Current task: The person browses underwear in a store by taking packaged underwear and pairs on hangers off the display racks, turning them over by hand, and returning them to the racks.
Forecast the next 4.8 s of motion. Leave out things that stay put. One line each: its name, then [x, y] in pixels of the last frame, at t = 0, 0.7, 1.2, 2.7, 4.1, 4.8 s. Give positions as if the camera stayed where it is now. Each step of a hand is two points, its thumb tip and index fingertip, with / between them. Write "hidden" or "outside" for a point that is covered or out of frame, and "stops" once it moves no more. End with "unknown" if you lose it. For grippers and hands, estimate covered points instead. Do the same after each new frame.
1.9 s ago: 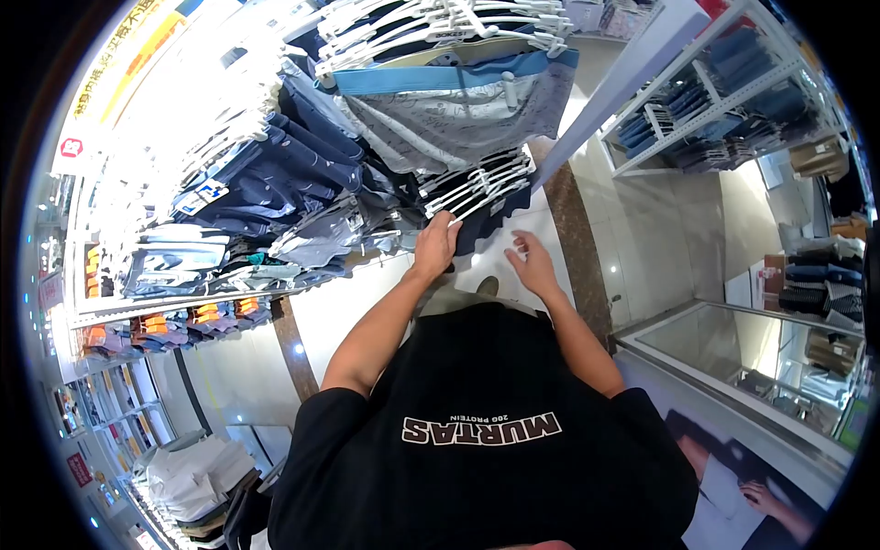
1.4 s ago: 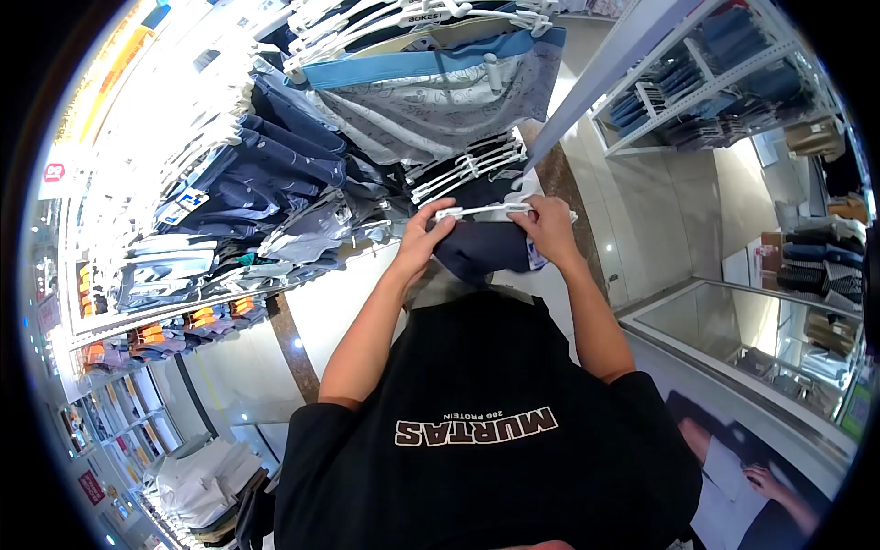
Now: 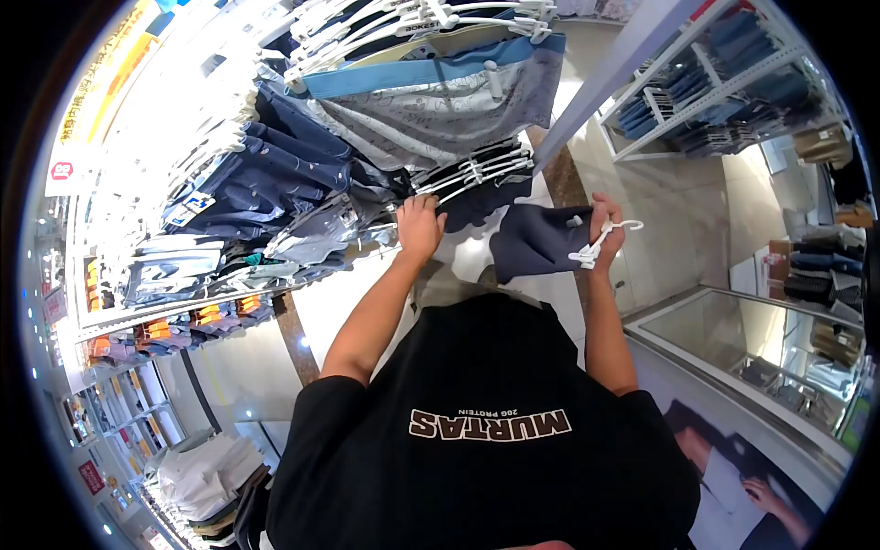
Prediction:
dark navy underwear on white hanger: [545, 241] [534, 257] [523, 259] [485, 226] [486, 202] [486, 202]
dark navy underwear on white hanger: [480, 197] [499, 211] [503, 219] [479, 215] [483, 191] [483, 191]
left hand: [444, 218]/[436, 199] [462, 208]/[461, 212] [453, 209]/[459, 217] [462, 260]/[439, 224] [443, 216]/[432, 202] [537, 221]/[529, 220]
right hand: [598, 205]/[596, 203] [574, 211]/[573, 212] [560, 209]/[565, 204] [494, 189]/[503, 185] [551, 276]/[556, 276] [632, 269]/[633, 271]

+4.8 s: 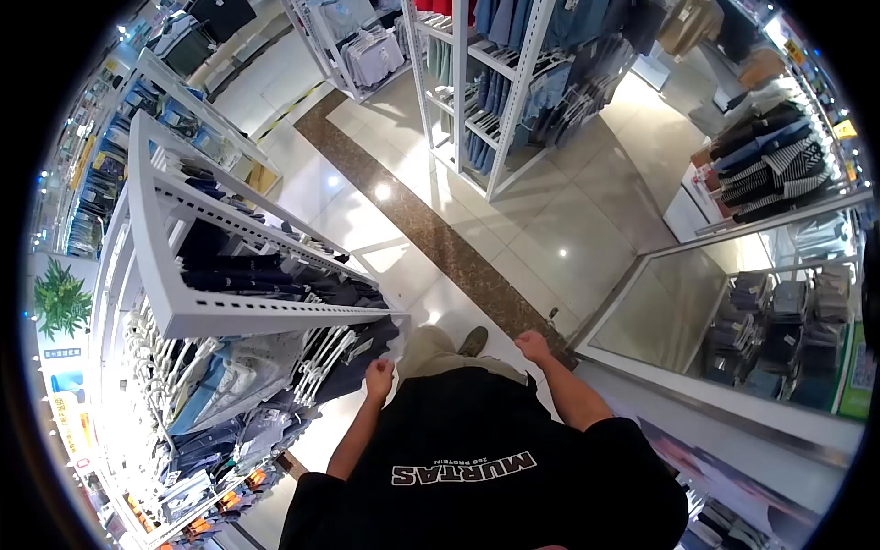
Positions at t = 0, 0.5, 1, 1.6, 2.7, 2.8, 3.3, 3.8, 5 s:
blue boxer briefs on white hanger: hidden [572, 12] [572, 12] [572, 12] [603, 18] [602, 39] [591, 73] [611, 55] [614, 75]
left hand: [392, 362]/[388, 361] [427, 309]/[422, 312] [471, 186]/[465, 190] [479, 211]/[474, 220] [590, 42]/[572, 32] [604, 49]/[591, 36] [619, 73]/[605, 63] [644, 61]/[635, 59] [586, 25]/[590, 37]
right hand: [514, 341]/[519, 339] [541, 320]/[544, 322] [568, 204]/[569, 206] [593, 50]/[592, 47] outside outside [612, 49]/[608, 54] [601, 31]/[598, 39] [603, 31]/[604, 33]

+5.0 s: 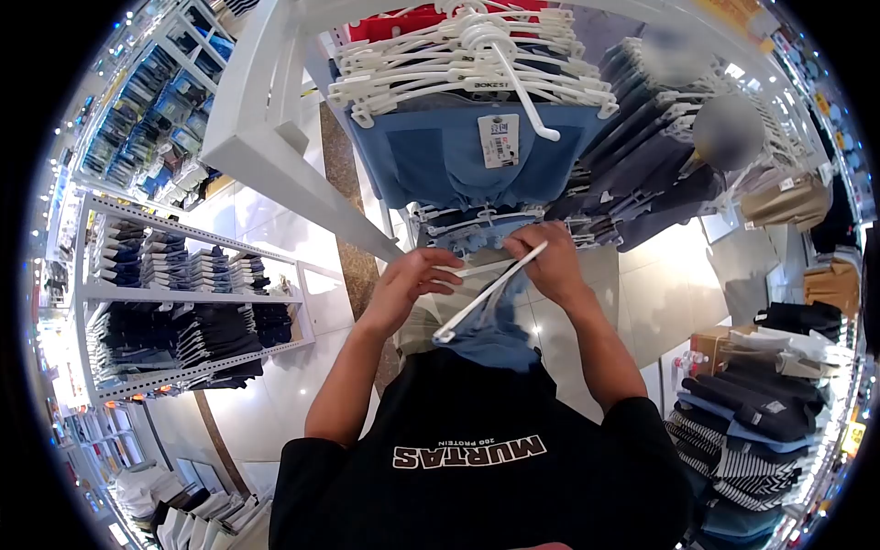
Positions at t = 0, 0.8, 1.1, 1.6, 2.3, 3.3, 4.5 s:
blue boxer briefs on white hanger: [492, 316] [495, 264] [512, 255] [497, 251] [500, 256] [497, 252] [484, 256]
left hand: [425, 254]/[454, 260] [446, 294]/[453, 291] [457, 293]/[466, 294] [436, 276]/[446, 274] [446, 282]/[452, 278] [435, 295]/[438, 289] [435, 298]/[442, 295]
right hand: [509, 244]/[516, 244] [553, 224]/[573, 202] [523, 244]/[498, 247] [553, 257]/[536, 259] [536, 269]/[535, 269] [576, 261]/[563, 258] [535, 259]/[521, 247]

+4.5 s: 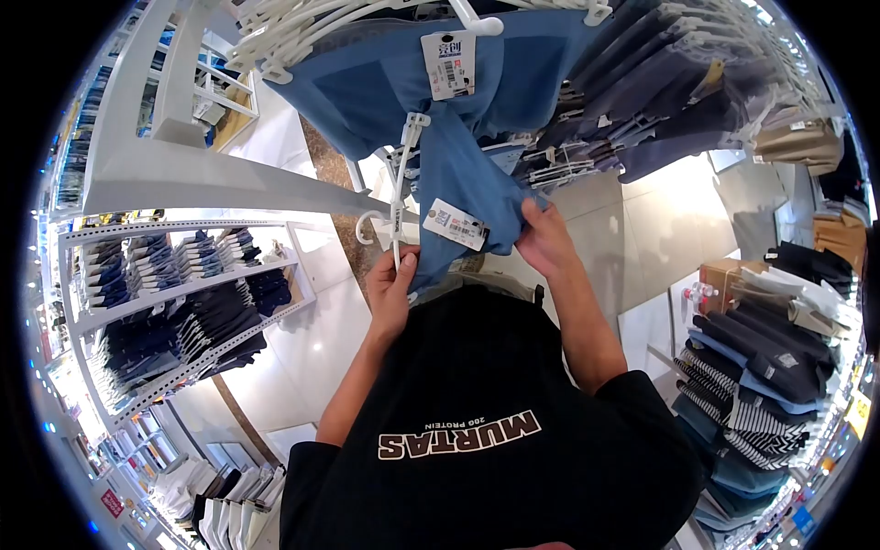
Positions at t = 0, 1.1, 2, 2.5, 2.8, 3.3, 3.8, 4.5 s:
blue boxer briefs on white hanger: [462, 199] [463, 189] [485, 226] [469, 222] [482, 179] [471, 175] [475, 218] [475, 224]
blue boxer briefs on white hanger: [429, 82] [429, 82] [429, 82] [429, 82] [429, 82] [429, 82] [429, 82] [488, 123]
left hand: [411, 255]/[419, 250] [447, 257]/[449, 247] [458, 234]/[468, 227] [437, 231]/[429, 225] [486, 262]/[472, 225] [454, 242]/[451, 221] [445, 260]/[444, 246] [448, 267]/[445, 255]
right hand: [522, 200]/[505, 185] [500, 228]/[518, 190] [526, 205]/[497, 210] [510, 205]/[525, 168] [475, 213]/[486, 174] [458, 240]/[470, 174] [506, 8]/outside [592, 59]/[617, 48]

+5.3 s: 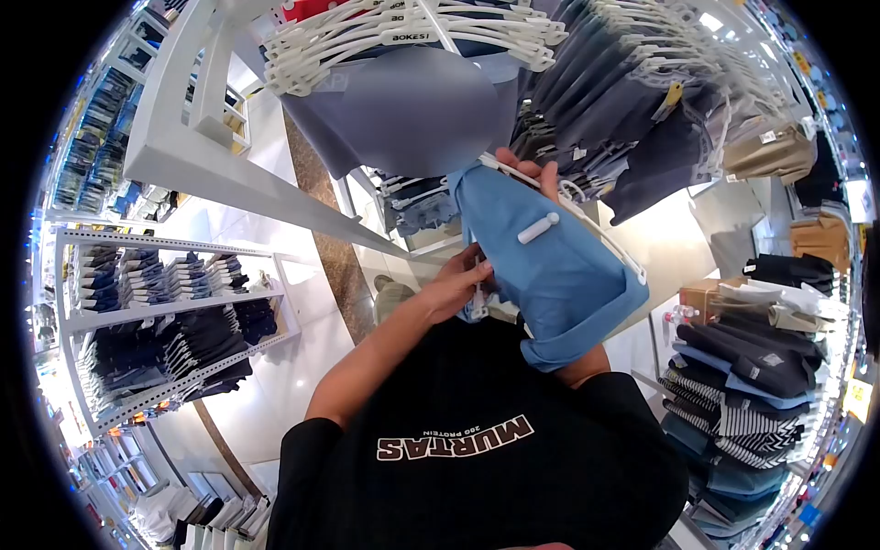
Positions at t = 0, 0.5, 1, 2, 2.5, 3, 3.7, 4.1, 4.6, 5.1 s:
blue boxer briefs on white hanger: [474, 291] [464, 267] [460, 282] [459, 261] [438, 287] [421, 289] [400, 223] [452, 243] [456, 246] [446, 139]
blue boxer briefs on white hanger: [550, 261] [550, 263] [538, 267] [496, 280] [458, 240] [453, 244] [493, 239] [466, 233] [466, 247] [446, 146]
left hand: [491, 258]/[497, 248] [475, 260]/[481, 268] [475, 261]/[475, 269] [464, 262]/[472, 265] [432, 252]/[453, 263] [433, 251]/[438, 252] [397, 247]/[394, 227] [440, 263]/[447, 243] [447, 271]/[450, 236] [334, 132]/[323, 98]
right hand: [554, 168]/[519, 171] [560, 175]/[527, 175] [545, 176]/[510, 182] [500, 176]/[499, 177] [508, 204]/[502, 192] [497, 219]/[497, 212] [547, 219]/[542, 210] [486, 242]/[462, 215] [487, 225]/[484, 217] [510, 63]/[523, 45]

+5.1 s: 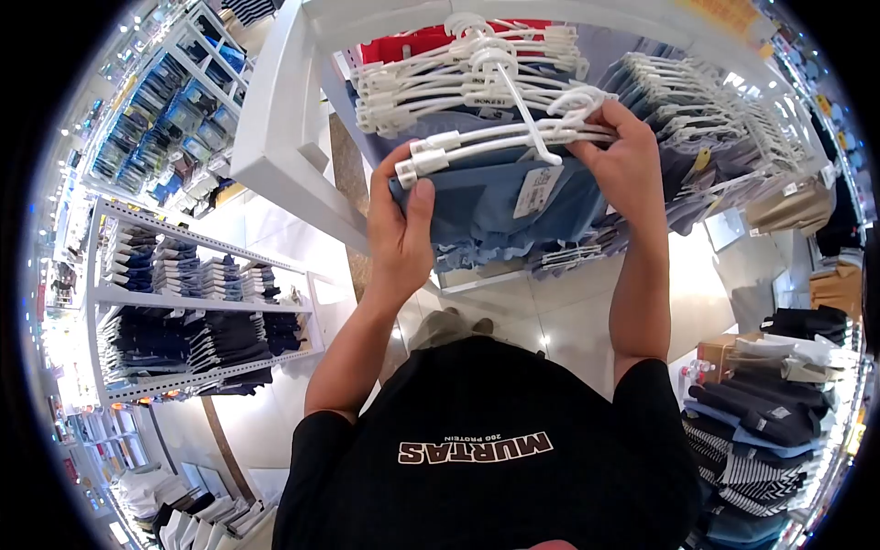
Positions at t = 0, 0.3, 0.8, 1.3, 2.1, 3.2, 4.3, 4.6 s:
blue boxer briefs on white hanger: [500, 192] [485, 174] [471, 180] [496, 178] stops
blue boxer briefs on white hanger: [506, 203] [480, 181] [464, 182] [500, 188] stops
lavender-gray boxer briefs with yellow tag on hanger: [687, 195] [687, 195] [687, 195] [687, 195] [680, 206] [664, 239] [675, 293] [676, 283]
left hand: [423, 183]/[413, 149] [389, 164]/[381, 143] [429, 183]/[405, 157] [462, 291]/[466, 287] [620, 246]/[615, 217] [674, 253]/[668, 246] [646, 239]/[648, 252] [647, 246]/[646, 254]
right hand: [570, 140]/[581, 123] [527, 109]/[529, 92] [524, 128]/[517, 89] [614, 241]/[623, 231] [743, 175]/[752, 167] [728, 237]/[730, 237] [743, 260]/[729, 244] [741, 248]/[727, 234]

